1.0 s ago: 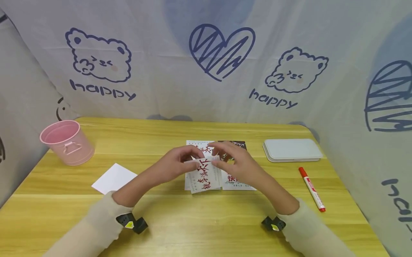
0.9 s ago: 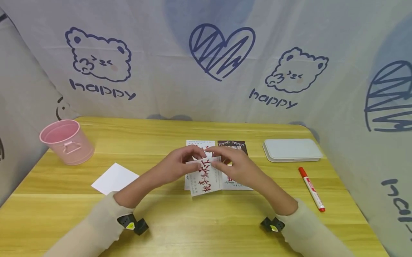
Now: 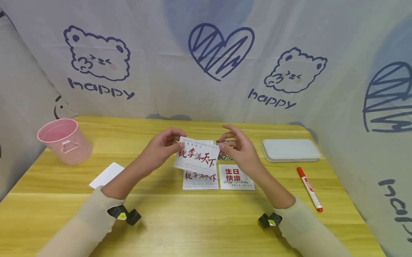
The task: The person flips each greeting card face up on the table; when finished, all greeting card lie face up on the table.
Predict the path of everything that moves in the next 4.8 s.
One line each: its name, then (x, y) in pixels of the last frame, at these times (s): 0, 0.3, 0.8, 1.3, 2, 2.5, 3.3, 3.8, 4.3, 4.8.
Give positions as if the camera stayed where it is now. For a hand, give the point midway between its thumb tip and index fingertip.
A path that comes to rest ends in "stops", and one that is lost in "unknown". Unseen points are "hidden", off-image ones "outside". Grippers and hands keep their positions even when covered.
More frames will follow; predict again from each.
white greeting card with red calligraphy: (197, 155) (191, 154) (165, 146) (164, 146) stops
white greeting card with red calligraphy: (109, 176) (109, 176) (109, 176) (109, 176) (109, 176) (109, 176) (104, 183) stops
left hand: (185, 141) (177, 140) (157, 132) (155, 136) (155, 139) (138, 139) (119, 162) (120, 165) (119, 166) (121, 168)
right hand: (219, 136) (205, 143) (180, 137) (177, 137) (177, 141) (155, 147) (135, 174) (136, 173) stops

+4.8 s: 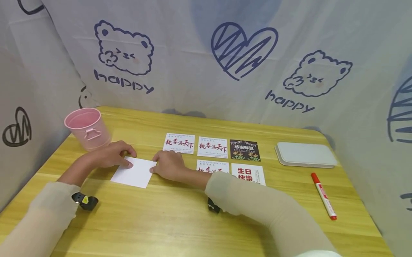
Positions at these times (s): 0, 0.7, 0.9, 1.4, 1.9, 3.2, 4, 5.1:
white greeting card with red calligraphy: (133, 172) (134, 172) (143, 171) (180, 175) (207, 175) (215, 137) (196, 166) (176, 168)
left hand: (138, 160) (139, 159) (144, 158) (179, 157) (203, 154) (193, 135) (183, 149) (167, 154)
right hand: (153, 163) (155, 162) (160, 157) (194, 164) (218, 162) (233, 142) (210, 148) (191, 157)

